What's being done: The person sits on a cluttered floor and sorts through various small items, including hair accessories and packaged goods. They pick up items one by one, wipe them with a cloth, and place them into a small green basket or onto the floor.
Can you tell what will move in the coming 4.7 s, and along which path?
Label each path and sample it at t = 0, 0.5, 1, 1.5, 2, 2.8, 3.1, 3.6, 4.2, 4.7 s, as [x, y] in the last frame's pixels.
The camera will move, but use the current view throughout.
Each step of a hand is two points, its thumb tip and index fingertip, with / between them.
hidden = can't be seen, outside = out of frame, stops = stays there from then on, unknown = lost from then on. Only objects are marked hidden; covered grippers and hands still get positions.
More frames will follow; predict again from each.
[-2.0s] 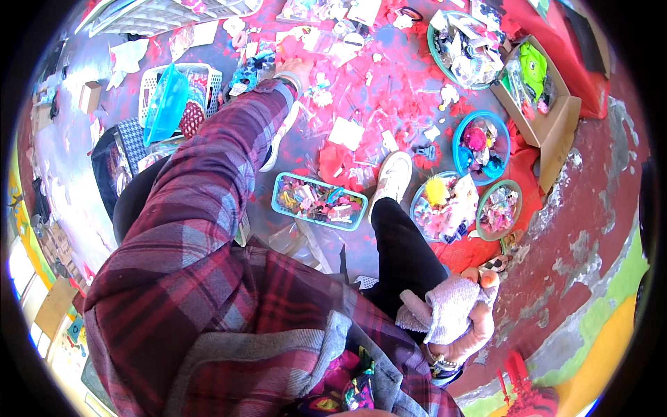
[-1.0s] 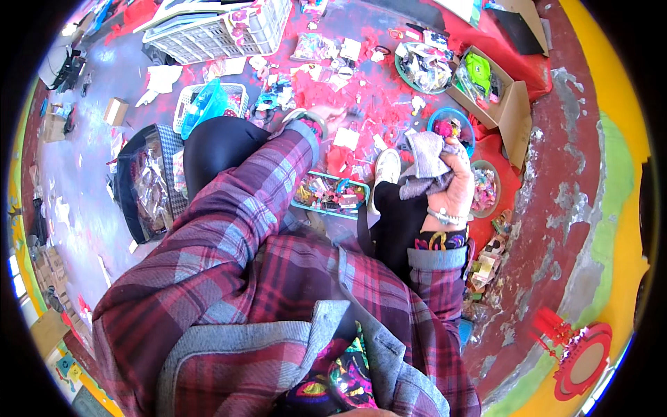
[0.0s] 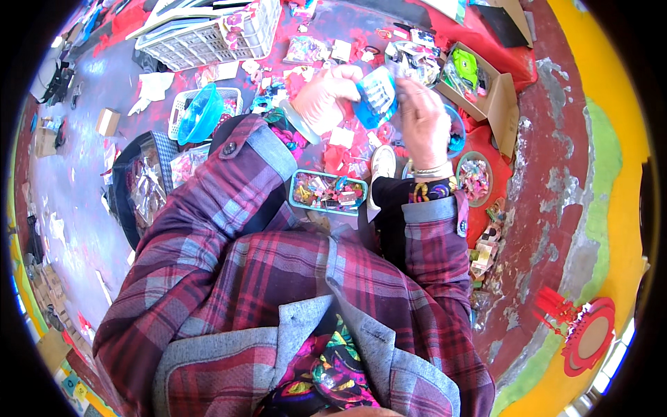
purple-grey cloth: [404, 85] [418, 131] [406, 123] [431, 88] [454, 110] [440, 117] [434, 115] [426, 106] [427, 121] [371, 157]
blue card of black hairpins: [376, 97] [381, 112] [404, 77] [381, 80] [384, 87] [342, 45] [143, 207] [205, 274] [217, 265] hidden
left hand: [356, 90]/[371, 82] [363, 92]/[373, 89] [397, 94]/[405, 90] [379, 88]/[390, 83] [349, 82]/[378, 67] [310, 62]/[314, 51] [145, 218]/[144, 213] [210, 281]/[206, 276] [189, 256]/[186, 256] [235, 102]/[237, 97]
right hand: [407, 97]/[405, 82] [422, 98]/[416, 90] [433, 93]/[430, 89] [431, 104]/[437, 86] [480, 112]/[482, 103] [453, 108]/[454, 98] [447, 105]/[447, 94] [437, 94]/[434, 84] [445, 113]/[442, 101] [388, 125]/[393, 139]

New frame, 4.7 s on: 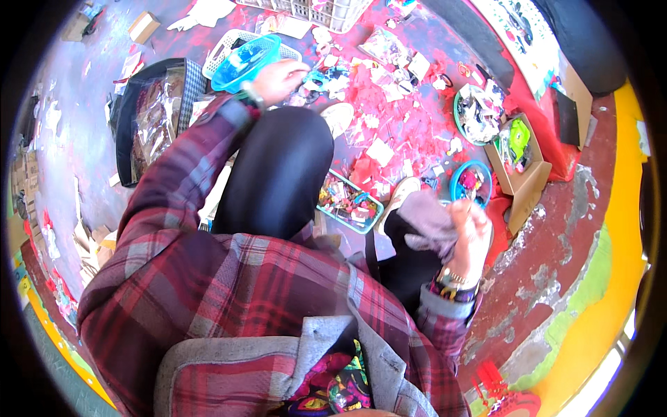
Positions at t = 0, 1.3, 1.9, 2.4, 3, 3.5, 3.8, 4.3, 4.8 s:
purple-grey cloth: [427, 222] [455, 211] [453, 203] [452, 197] [447, 192] [428, 158] [424, 146] [422, 139] [447, 146]
light blue scrunchies with tag: [323, 79] [404, 81] [466, 152] [481, 155] [491, 153] [483, 220] [445, 219] [443, 211] hidden
left hand: [300, 74]/[303, 69] [384, 70]/[390, 72] [451, 113]/[449, 120] [478, 153]/[479, 148] [465, 168]/[468, 154] [440, 141]/[447, 127] [433, 129]/[438, 113] [429, 120]/[435, 102] [456, 129]/[468, 119]
right hand: [458, 202]/[456, 217] [471, 207]/[470, 204] [481, 181]/[501, 161] [487, 182]/[482, 172] [491, 187]/[492, 169] [481, 237]/[479, 229] [444, 231]/[440, 230] [444, 219]/[436, 221] [480, 200]/[488, 181]

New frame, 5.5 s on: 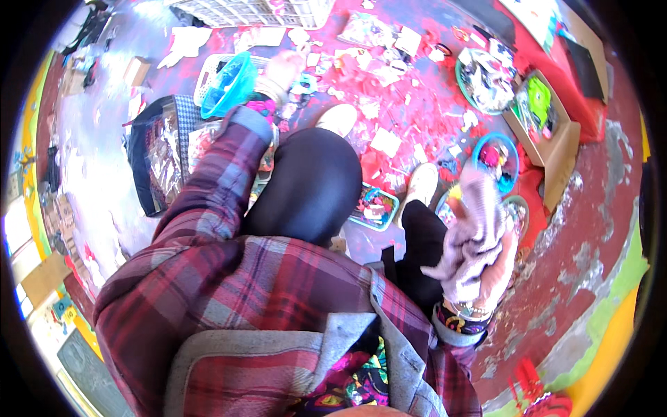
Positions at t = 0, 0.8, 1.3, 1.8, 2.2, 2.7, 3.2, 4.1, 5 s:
purple-grey cloth: [471, 238] [470, 214] [465, 215] [427, 227] [453, 222] [463, 226] [465, 226] [451, 227] [429, 251]
light blue scrunchies with tag: [303, 83] [323, 77] [348, 95] [427, 176] [455, 174] [463, 179] [462, 177] [443, 200] [387, 209]
pale pink packaged hair accessory: hidden hidden hidden hidden hidden hidden [321, 76] [349, 65] [378, 81]
left hand: [303, 62]/[307, 60] [317, 76]/[320, 75] [347, 94]/[357, 93] [403, 158]/[423, 160] [301, 70]/[302, 70] [294, 96]/[293, 89] [318, 74]/[319, 71] [343, 60]/[349, 57] [367, 99]/[389, 91]
right hand: [517, 222]/[491, 209] [497, 193]/[488, 183] [476, 231]/[479, 207] [427, 201]/[434, 182] [470, 192]/[466, 182] [480, 197]/[475, 186] [481, 199]/[477, 187] [455, 224]/[447, 211] [427, 224]/[418, 217]

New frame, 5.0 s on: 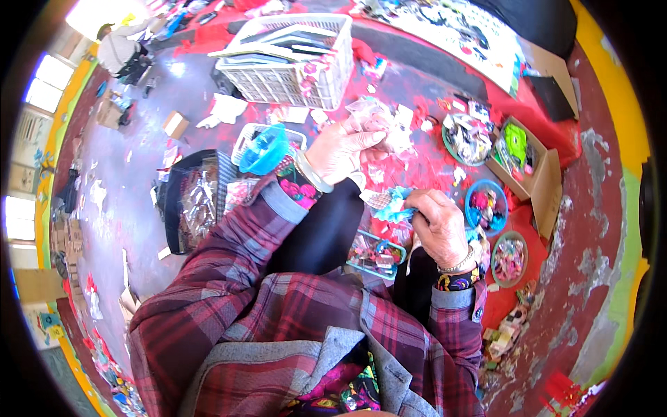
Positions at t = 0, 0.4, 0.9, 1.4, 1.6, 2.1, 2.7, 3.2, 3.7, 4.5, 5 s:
purple-grey cloth: [428, 235] [418, 238] [423, 255] [435, 235] [450, 235] [502, 305] [475, 304] [458, 303] hidden hidden [464, 272]
light blue scrunchies with tag: [393, 204] [395, 219] [403, 234] [422, 191] [454, 203] [518, 283] [468, 268] [471, 271] [471, 271] [471, 271] hidden
pale pink packaged hair accessory: [379, 123] [366, 142] [399, 157] [411, 163] [433, 167] [522, 267] [477, 256] [475, 259] hidden hidden hidden
left hand: [375, 132]/[385, 128] [352, 141]/[362, 138] [382, 152]/[397, 154] [399, 167]/[423, 169] [401, 173]/[424, 188] [430, 185]/[449, 213] [420, 183]/[436, 207] [420, 193]/[433, 210] [399, 164]/[419, 179] [339, 177]/[352, 163] [348, 152]/[353, 148]
right hand: [421, 212]/[413, 203] [422, 219]/[415, 209] [424, 233]/[416, 222] [443, 198]/[443, 179] [463, 203]/[456, 200] [519, 291]/[517, 285] [466, 273]/[472, 275] [465, 289]/[461, 288] [473, 271]/[472, 272] [479, 282]/[481, 277] [468, 260]/[468, 258]

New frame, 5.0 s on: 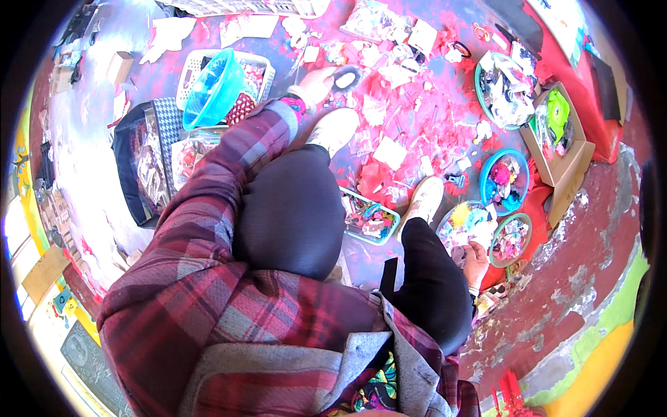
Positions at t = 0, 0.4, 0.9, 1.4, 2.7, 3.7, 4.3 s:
purple-grey cloth: [460, 259] [471, 248] [443, 181] [448, 216] hidden hidden hidden
grey furry scrunchie on round white card: [345, 79] [352, 84] [393, 135] [388, 140] [385, 170] [373, 160] [383, 163]
pastel flower hair ties: hidden hidden [423, 152] [432, 171] [434, 177] [424, 156] [429, 157]
left hand: [332, 78]/[340, 70] [329, 81]/[342, 75] [379, 117]/[400, 120] [379, 115]/[397, 116] [381, 164]/[400, 159] [397, 149]/[410, 148] [404, 152]/[417, 158]
right hand: [468, 247]/[469, 243] [480, 230]/[479, 224] [427, 181]/[443, 141] [455, 175]/[439, 170] [451, 197]/[450, 188] [442, 193]/[436, 178] [424, 188]/[431, 160]

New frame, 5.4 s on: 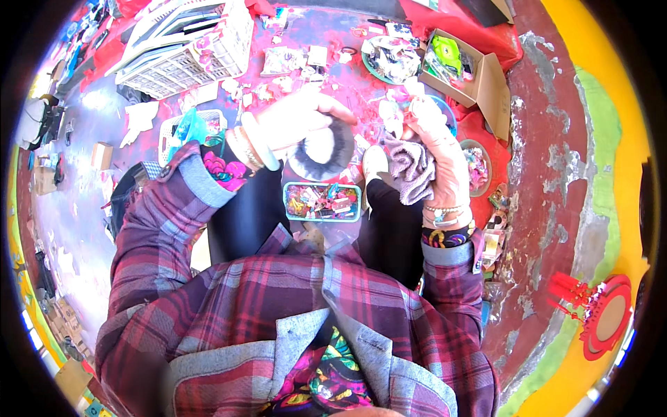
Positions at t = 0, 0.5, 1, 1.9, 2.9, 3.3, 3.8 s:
purple-grey cloth: [410, 169] [412, 177] [414, 185] [445, 248] [461, 229] [478, 195] hidden
grey furry scrunchie on round white card: [321, 147] [367, 186] [370, 157] [456, 216] hidden hidden hidden
pastel flower hair ties: [406, 113] [382, 130] [365, 114] [373, 121] [359, 115] [384, 133] hidden
left hand: [334, 127]/[351, 128] [376, 144]/[393, 149] [363, 131]/[376, 110] [369, 129]/[377, 127] [361, 131]/[373, 117] [378, 133]/[390, 126] [388, 157]/[398, 150]
right hand: [425, 125]/[414, 114] [396, 165]/[389, 140] [418, 155]/[422, 138] [463, 235]/[459, 234] [479, 228]/[473, 220] [498, 201]/[500, 181] [392, 155]/[387, 133]

